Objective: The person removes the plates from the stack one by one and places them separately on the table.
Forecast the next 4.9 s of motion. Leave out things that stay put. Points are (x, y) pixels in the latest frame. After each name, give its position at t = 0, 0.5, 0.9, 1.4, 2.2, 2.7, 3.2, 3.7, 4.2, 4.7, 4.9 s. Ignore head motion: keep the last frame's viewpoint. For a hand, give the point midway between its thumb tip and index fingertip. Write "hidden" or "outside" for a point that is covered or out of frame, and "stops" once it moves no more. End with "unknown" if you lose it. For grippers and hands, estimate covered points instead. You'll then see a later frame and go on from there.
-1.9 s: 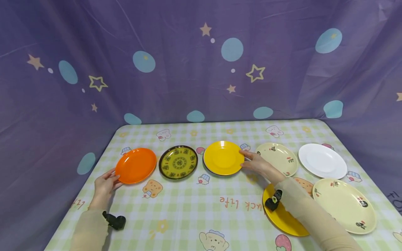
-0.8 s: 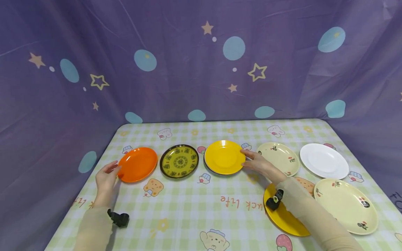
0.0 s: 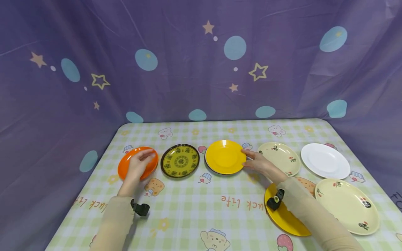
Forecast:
left hand: (150, 152) (172, 152) (187, 153) (195, 155) (204, 156) (206, 156) (204, 156) (204, 156) stops

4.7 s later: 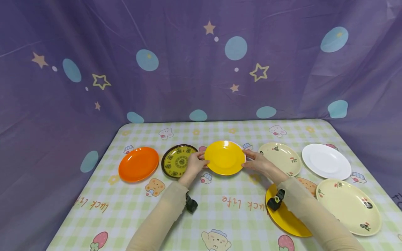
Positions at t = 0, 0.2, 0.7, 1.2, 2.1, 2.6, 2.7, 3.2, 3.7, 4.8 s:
small yellow plate: (224, 158) (224, 158) (220, 159) (212, 161) (199, 164) (190, 168) (187, 169) (175, 173) (167, 177) (142, 190)
left hand: (203, 157) (202, 157) (197, 157) (189, 158) (175, 160) (166, 163) (164, 164) (151, 168) (143, 172) (118, 184)

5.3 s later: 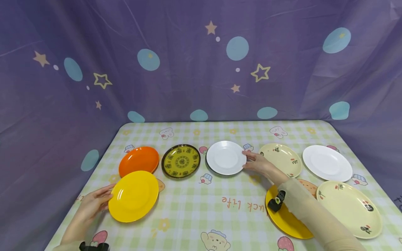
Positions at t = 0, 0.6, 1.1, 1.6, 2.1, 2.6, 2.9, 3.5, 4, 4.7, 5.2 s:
small yellow plate: (134, 196) (127, 204) (124, 207) stops
left hand: (112, 188) (106, 194) (105, 197) (106, 198) (105, 199) (101, 190) (104, 179) (134, 164) (166, 159) (194, 159) (201, 160)

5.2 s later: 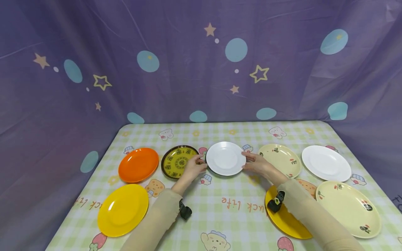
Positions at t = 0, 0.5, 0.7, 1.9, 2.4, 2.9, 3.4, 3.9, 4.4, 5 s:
small white plate: (226, 158) (226, 158) (226, 158) (226, 157) (224, 158) (223, 157) (220, 159) (215, 164) (209, 170) (202, 179)
left hand: (200, 160) (203, 158) (203, 157) (204, 156) (203, 156) (201, 155) (197, 155) (192, 158) (187, 161) (181, 166)

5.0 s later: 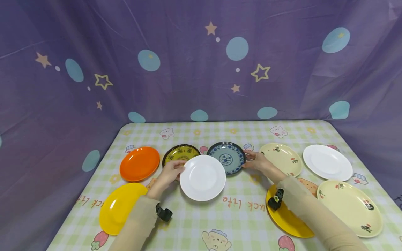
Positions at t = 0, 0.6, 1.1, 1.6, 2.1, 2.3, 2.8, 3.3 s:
small white plate: (203, 178) (193, 188) (186, 196) (180, 203) (177, 206) (175, 206) (174, 206) hidden
left hand: (182, 165) (174, 170) (170, 174) (167, 179) (166, 181) stops

